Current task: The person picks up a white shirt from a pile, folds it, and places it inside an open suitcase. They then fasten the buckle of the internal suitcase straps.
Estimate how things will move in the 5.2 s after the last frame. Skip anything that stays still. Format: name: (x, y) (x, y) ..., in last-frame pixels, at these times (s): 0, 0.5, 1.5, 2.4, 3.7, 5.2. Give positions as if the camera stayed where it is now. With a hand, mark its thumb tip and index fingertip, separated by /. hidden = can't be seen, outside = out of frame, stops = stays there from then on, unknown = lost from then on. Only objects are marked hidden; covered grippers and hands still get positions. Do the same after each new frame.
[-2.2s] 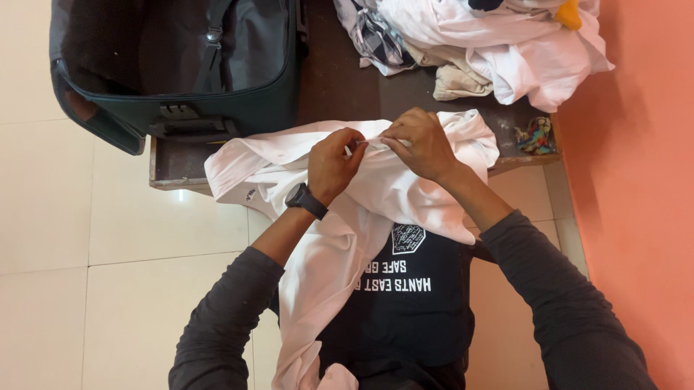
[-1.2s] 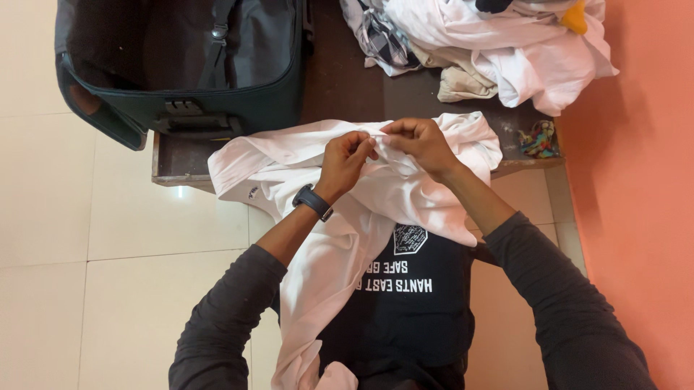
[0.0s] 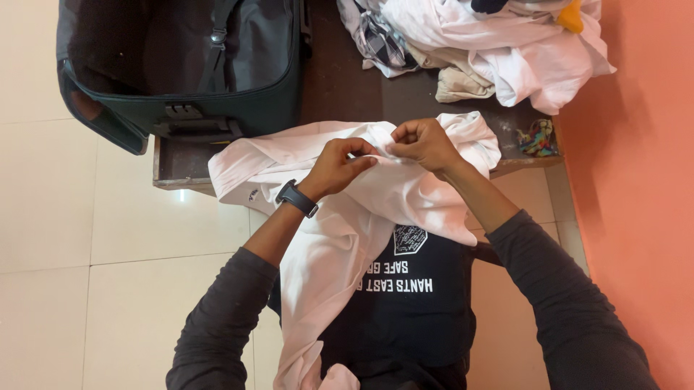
left hand: (373, 162)/(373, 159) (372, 155)/(365, 152) (373, 146)/(366, 136) (374, 149)/(373, 143) (379, 155)/(375, 151) (376, 151)/(376, 149)

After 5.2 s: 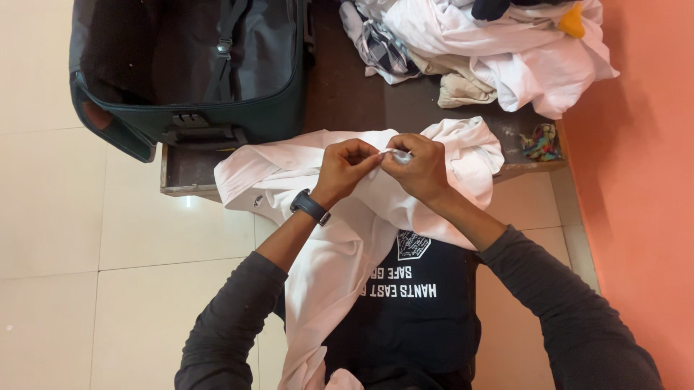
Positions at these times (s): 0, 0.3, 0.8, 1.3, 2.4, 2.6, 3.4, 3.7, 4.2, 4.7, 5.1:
left hand: (378, 157)/(378, 154) (379, 158)/(378, 150) (375, 161)/(371, 155) (366, 177)/(364, 176) (382, 164)/(379, 165) (376, 161)/(376, 157) (384, 167)/(385, 157) (378, 157)/(377, 149) (379, 159)/(380, 158) (380, 158)/(380, 160) (380, 159)/(383, 154)
right hand: (385, 154)/(393, 149) (388, 156)/(390, 149) (423, 130)/(412, 127) (403, 143)/(405, 131) (393, 148)/(388, 149) (391, 146)/(389, 148) (396, 138)/(394, 138) (387, 151)/(384, 152) (390, 147)/(388, 150) (386, 159)/(386, 157) (388, 157)/(387, 154)

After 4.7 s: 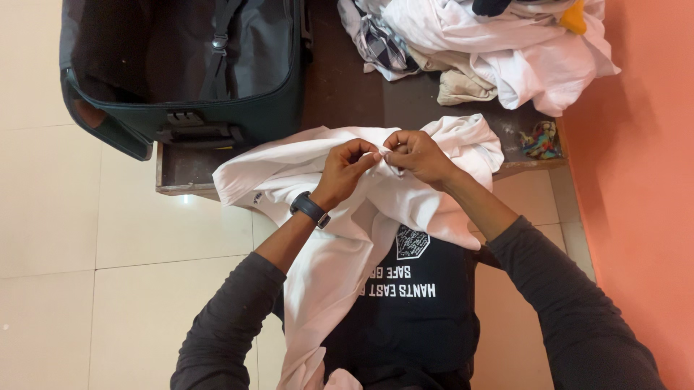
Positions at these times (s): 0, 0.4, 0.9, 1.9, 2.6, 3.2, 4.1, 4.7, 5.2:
left hand: (377, 156)/(378, 158) (378, 157)/(381, 152) (377, 156)/(379, 152) (373, 157)/(379, 146) (372, 151)/(373, 146) (365, 158)/(366, 152) (375, 175)/(373, 167) (372, 171)/(365, 163) (363, 170)/(359, 169)
right hand: (384, 157)/(384, 155) (386, 155)/(385, 152) (388, 148)/(387, 148) (379, 158)/(383, 152) (383, 155)/(383, 148) (434, 129)/(430, 132) (402, 159)/(397, 153) (403, 156)/(392, 141) (399, 156)/(391, 146)

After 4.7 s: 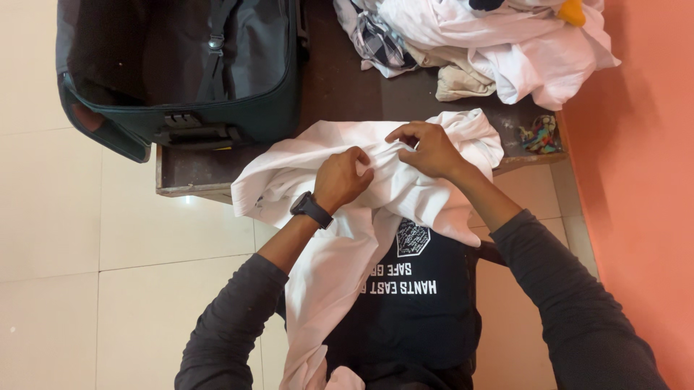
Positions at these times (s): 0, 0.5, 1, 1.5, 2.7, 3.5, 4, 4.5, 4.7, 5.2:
left hand: (370, 170)/(363, 162) (361, 170)/(357, 168) (370, 163)/(361, 163) (370, 161)/(364, 159) (378, 173)/(374, 167) (368, 156)/(369, 149) (372, 159)/(372, 152) (369, 155)/(369, 150) (370, 156)/(371, 150) (369, 153)/(366, 150)
right hand: (401, 155)/(390, 140) (396, 155)/(389, 145) (397, 140)/(397, 138) (390, 155)/(387, 134) (395, 146)/(393, 140) (377, 153)/(382, 149) (378, 152)/(380, 148) (382, 153)/(383, 148) stops

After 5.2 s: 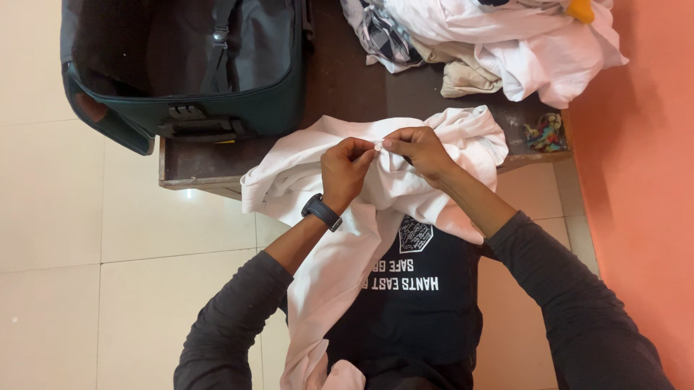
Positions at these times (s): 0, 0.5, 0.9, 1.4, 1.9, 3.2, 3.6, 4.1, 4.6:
left hand: (373, 150)/(371, 146) (371, 153)/(359, 129) (374, 154)/(373, 148) (375, 151)/(376, 148) (367, 157)/(362, 143) (318, 125)/(304, 121) (326, 154)/(334, 137) (367, 163)/(358, 155) (342, 148)/(344, 146)
right hand: (386, 144)/(384, 147) (383, 155)/(384, 150) (385, 151)/(384, 145) (387, 157)/(385, 150) (421, 121)/(417, 120) (435, 141)/(437, 138) (436, 139)/(437, 136) (434, 138)/(434, 133) (431, 145)/(429, 141)

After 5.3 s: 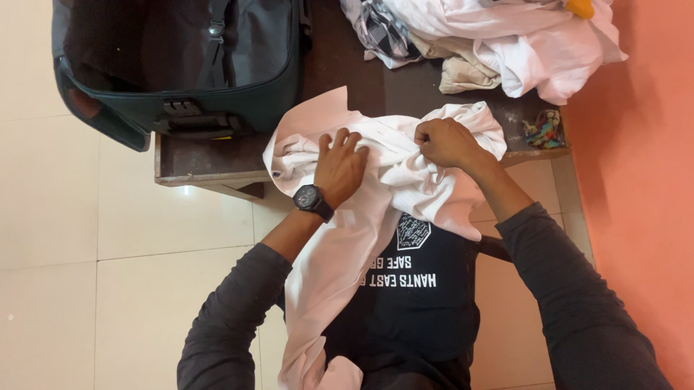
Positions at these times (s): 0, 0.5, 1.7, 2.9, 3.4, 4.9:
left hand: (361, 158)/(362, 156) (362, 160)/(362, 158) (372, 147)/(369, 141) (376, 148)/(368, 146) (373, 156)/(377, 143) (373, 190)/(364, 157)
right hand: (427, 148)/(423, 145) (421, 138)/(412, 133) (386, 139)/(384, 139) (380, 148)/(378, 143) (381, 154)/(379, 146) (392, 169)/(381, 152)

